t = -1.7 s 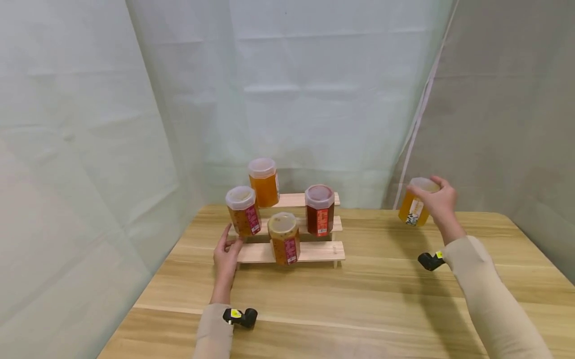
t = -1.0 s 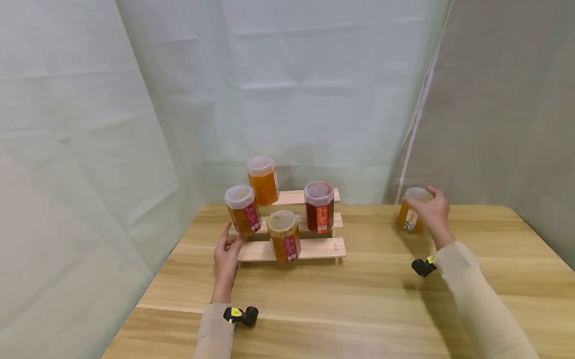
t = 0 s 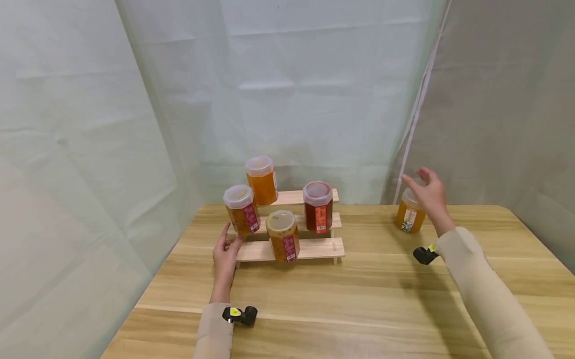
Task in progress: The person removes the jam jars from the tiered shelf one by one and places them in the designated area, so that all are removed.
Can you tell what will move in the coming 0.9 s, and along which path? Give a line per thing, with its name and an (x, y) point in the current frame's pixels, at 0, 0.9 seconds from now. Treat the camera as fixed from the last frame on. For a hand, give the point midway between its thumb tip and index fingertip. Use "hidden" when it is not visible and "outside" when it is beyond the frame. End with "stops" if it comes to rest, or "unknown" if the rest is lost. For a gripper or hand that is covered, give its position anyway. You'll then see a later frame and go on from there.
right hand: (405, 170) (334, 140)

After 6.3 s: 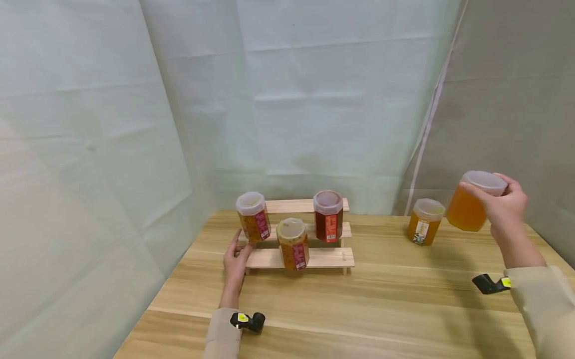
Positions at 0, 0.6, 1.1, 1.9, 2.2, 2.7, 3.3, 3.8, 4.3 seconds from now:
orange jam jar: (473, 201) (484, 224) (477, 237) (468, 228) (465, 226) stops
right hand: (467, 181) (478, 204) (473, 217) (464, 212) (462, 212) (464, 209) (461, 182) (411, 179) (362, 195)

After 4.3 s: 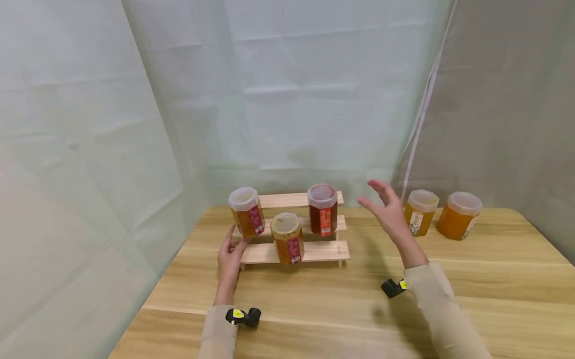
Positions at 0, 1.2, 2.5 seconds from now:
dark red jam jar: (323, 209) (322, 209) (346, 205)
right hand: (356, 189) (311, 196) (337, 189)

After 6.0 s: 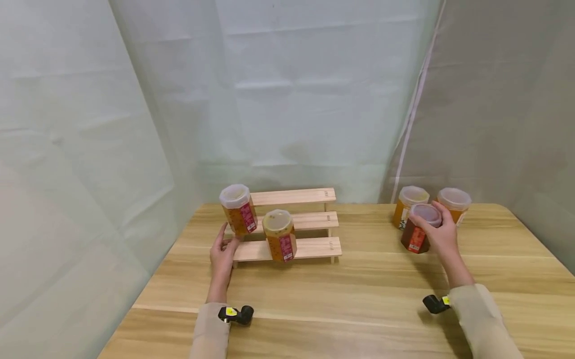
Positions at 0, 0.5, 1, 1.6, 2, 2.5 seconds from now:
right hand: (416, 208) (397, 179) (315, 175) (253, 193) (239, 189) (225, 188)

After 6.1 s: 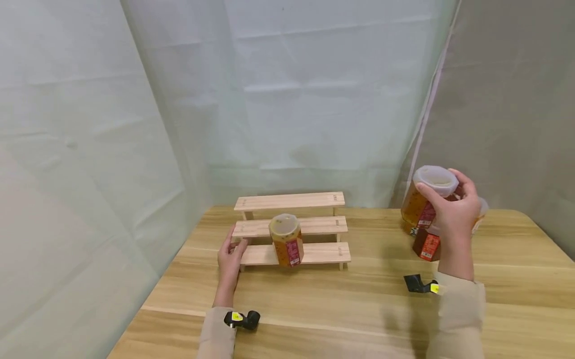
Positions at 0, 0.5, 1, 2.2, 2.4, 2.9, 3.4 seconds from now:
amber jam jar with purple label: (427, 198) (466, 205) (493, 216) (468, 241) stops
right hand: (425, 177) (463, 185) (492, 198) (460, 226) (460, 225) (463, 220) (474, 208)

